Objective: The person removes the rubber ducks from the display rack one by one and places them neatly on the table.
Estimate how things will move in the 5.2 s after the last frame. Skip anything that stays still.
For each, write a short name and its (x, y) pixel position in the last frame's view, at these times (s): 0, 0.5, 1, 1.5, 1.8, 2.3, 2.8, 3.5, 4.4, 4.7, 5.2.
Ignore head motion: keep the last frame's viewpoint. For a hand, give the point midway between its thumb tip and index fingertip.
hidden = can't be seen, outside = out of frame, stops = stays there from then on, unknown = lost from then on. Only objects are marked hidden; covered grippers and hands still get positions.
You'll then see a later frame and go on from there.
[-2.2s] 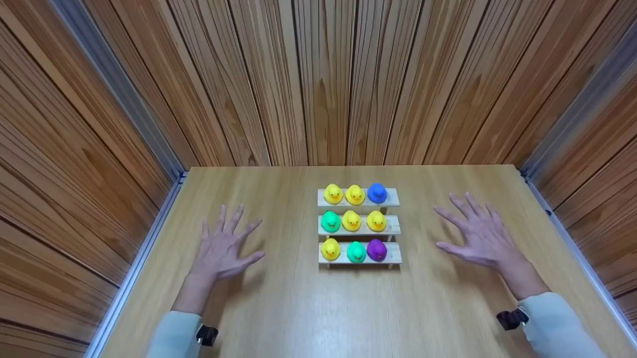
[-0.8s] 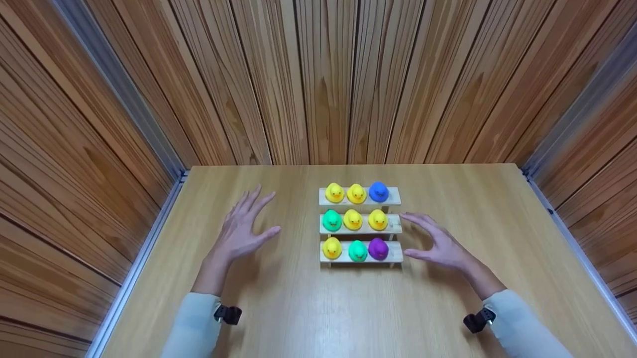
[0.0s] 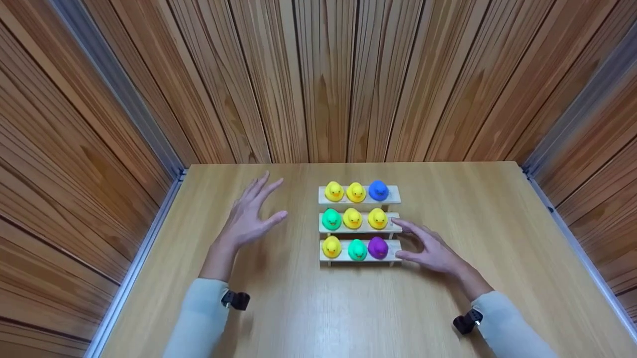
yellow rubber duck: (333, 191) (333, 191) (333, 191) (333, 191) (333, 191) (333, 191) (335, 192) (335, 193) (325, 187) (311, 189) (291, 194)
left hand: (289, 197) (299, 186) (313, 174) (331, 182) (335, 184) (340, 188) (341, 190) (341, 189) (330, 184) (315, 185) (296, 191)

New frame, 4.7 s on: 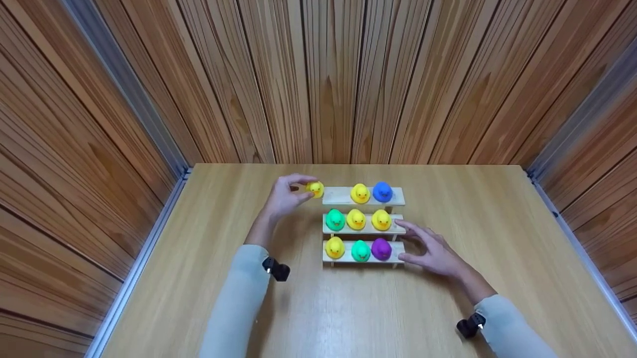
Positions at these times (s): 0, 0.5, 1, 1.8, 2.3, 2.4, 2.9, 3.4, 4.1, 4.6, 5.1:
yellow rubber duck: (316, 189) (296, 194) (289, 205) (290, 220) stops
left hand: (320, 186) (300, 192) (294, 203) (294, 218) (295, 221) (296, 221) (296, 221) (296, 220) (301, 207) (311, 194) (333, 189)

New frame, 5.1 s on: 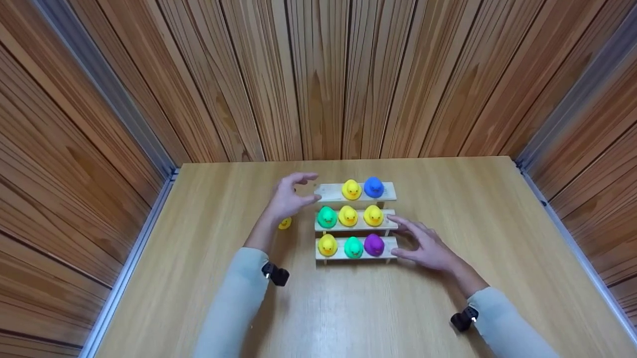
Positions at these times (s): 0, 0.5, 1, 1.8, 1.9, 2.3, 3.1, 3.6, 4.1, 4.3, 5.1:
yellow rubber duck: (351, 189) (351, 189) (351, 189) (352, 190) (352, 190) (351, 190) (345, 183) (328, 183) (308, 184) (296, 187) (269, 198)
left hand: (324, 186) (345, 183) (358, 186) (360, 189) (360, 188) (359, 188) (352, 182) (336, 181) (313, 182) (302, 185) (273, 197)

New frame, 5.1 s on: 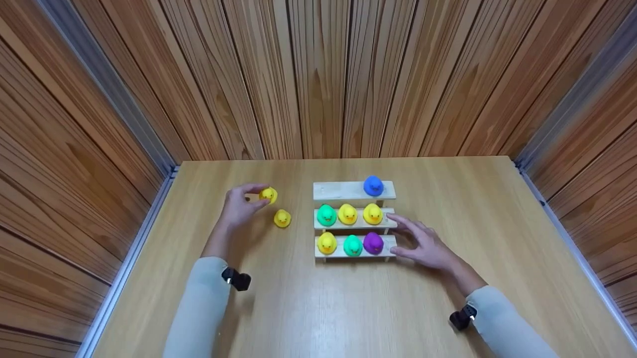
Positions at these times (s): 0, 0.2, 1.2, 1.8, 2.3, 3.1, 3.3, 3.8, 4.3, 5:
yellow rubber duck: (269, 196) (269, 199) (265, 216) stops
left hand: (273, 195) (273, 198) (270, 214) (269, 218) (269, 219) (271, 210) (275, 206) (296, 195) (318, 182) (349, 180)

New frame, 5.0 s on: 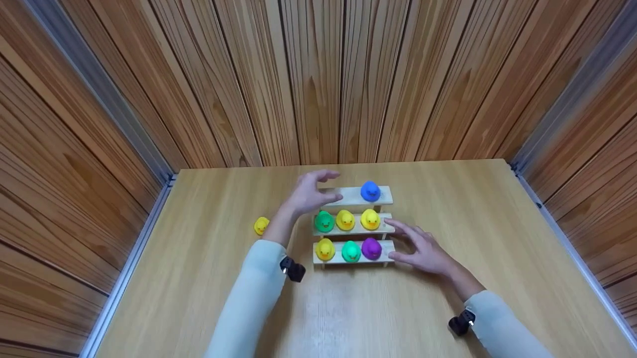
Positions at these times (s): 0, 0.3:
left hand: (346, 186) (360, 185)

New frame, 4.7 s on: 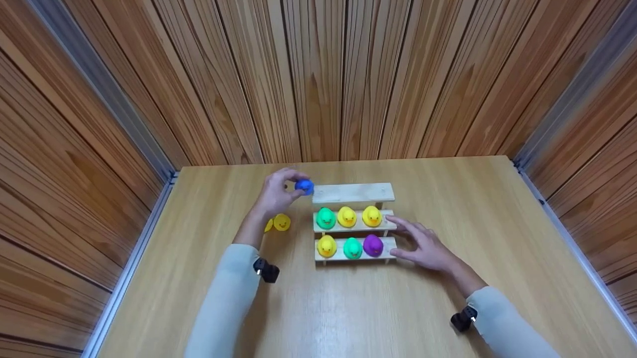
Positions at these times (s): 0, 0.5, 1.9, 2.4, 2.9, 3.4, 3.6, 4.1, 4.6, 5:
blue rubber duck: (305, 187) (282, 195) (247, 216) (246, 222) (247, 225) (247, 225) (248, 223) (248, 223) (248, 223) hidden
left hand: (312, 186) (288, 194) (252, 215) (250, 221) (253, 224) (254, 225) (252, 223) (257, 217) (271, 212) (289, 213)

